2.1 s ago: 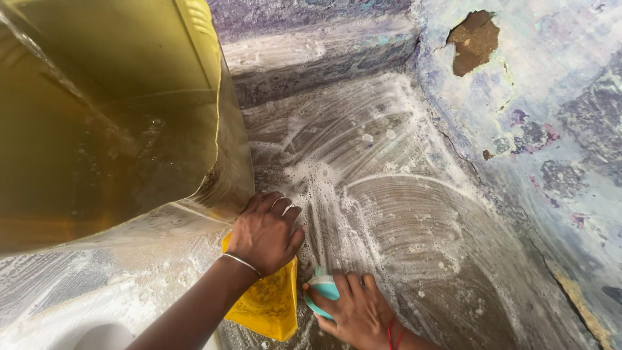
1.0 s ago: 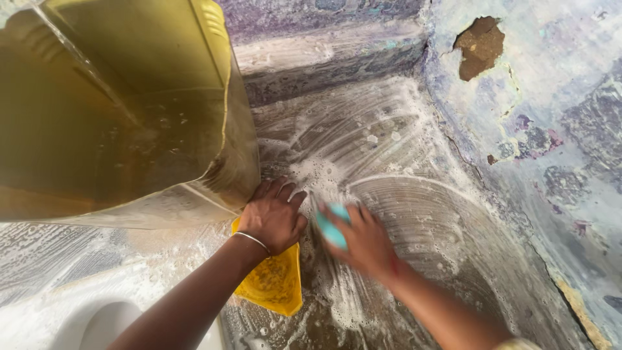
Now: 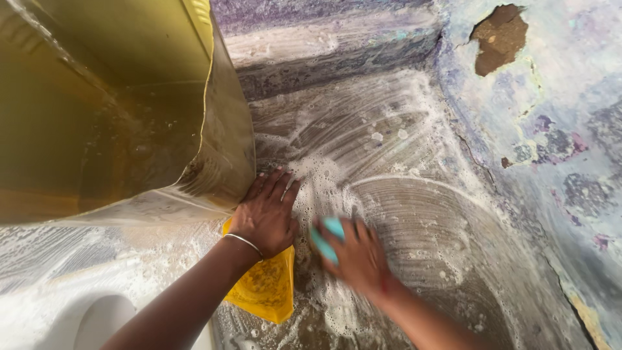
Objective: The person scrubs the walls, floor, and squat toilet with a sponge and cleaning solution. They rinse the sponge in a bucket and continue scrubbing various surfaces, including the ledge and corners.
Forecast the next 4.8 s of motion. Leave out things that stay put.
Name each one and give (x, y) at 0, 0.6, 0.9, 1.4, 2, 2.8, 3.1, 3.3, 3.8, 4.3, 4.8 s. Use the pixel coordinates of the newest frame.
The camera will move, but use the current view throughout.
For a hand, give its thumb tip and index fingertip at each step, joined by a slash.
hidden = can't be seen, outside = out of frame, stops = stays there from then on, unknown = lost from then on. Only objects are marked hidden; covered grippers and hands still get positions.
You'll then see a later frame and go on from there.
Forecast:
teal scrub brush: (328, 240) (336, 282) (308, 177) (319, 208) (446, 208) (293, 198) (421, 127) (300, 137) (407, 108) (361, 181) (363, 199)
left hand: (293, 219)/(293, 179) (286, 213)/(295, 179) (292, 212)/(298, 179) (298, 205)/(304, 174) (310, 178)/(319, 156) (270, 131)/(280, 96) (262, 114)/(267, 76) (254, 111)/(263, 86) (264, 124)/(267, 120) (271, 139)/(285, 130) (278, 136)/(287, 122)
right hand: (319, 256)/(316, 218) (325, 300)/(322, 257) (301, 205)/(304, 169) (313, 231)/(314, 194) (425, 217)/(450, 192) (295, 211)/(292, 177) (396, 143)/(412, 119) (296, 152)/(308, 132) (373, 118)/(397, 92) (354, 199)/(361, 162) (359, 207)/(364, 168)

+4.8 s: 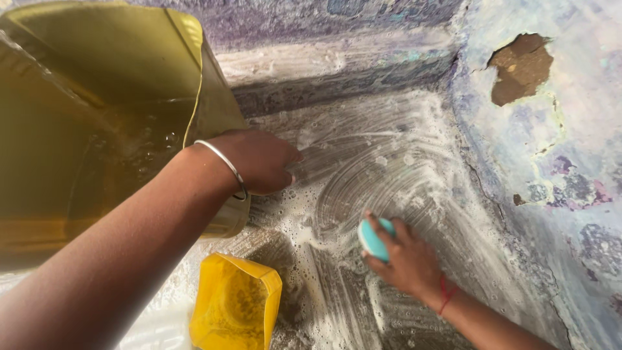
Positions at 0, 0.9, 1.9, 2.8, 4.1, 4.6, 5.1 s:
teal scrub brush: (375, 238) (414, 180) (323, 125) (325, 140) outside (476, 289) outside
left hand: (286, 180)/(297, 160) (279, 185)/(292, 169) (290, 136)/(276, 126) (242, 136)/(243, 136) (445, 272)/(460, 274) (445, 287)/(471, 284) (487, 338)/(496, 340)
right hand: (371, 246)/(378, 205) (394, 196)/(414, 159) (311, 149)/(332, 130) (305, 153)/(324, 125) outside (451, 292)/(504, 281) outside

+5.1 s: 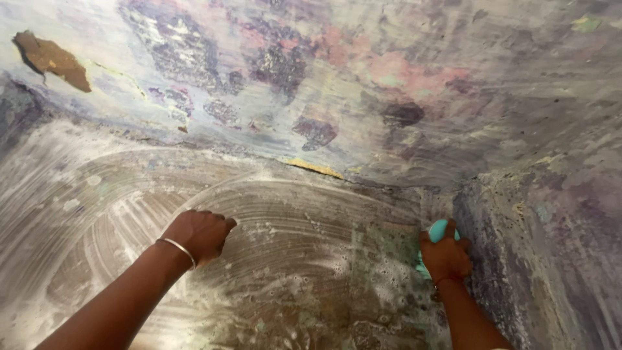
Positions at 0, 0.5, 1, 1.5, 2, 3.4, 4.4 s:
teal scrub brush: (441, 234) (250, 297) (386, 239) (360, 205) (449, 303) (236, 277) (205, 319)
left hand: (213, 233)/(229, 224) (204, 237)/(218, 229) (221, 239)/(237, 231) (266, 228)/(279, 224) (304, 226)/(316, 221) (259, 214)/(268, 206) (158, 264)/(174, 229)
right hand: (400, 226)/(434, 208) (247, 316)/(263, 264) (342, 257)/(367, 221) (328, 234)/(348, 202) (428, 304)/(456, 273) (234, 292)/(252, 251) (194, 347)/(197, 288)

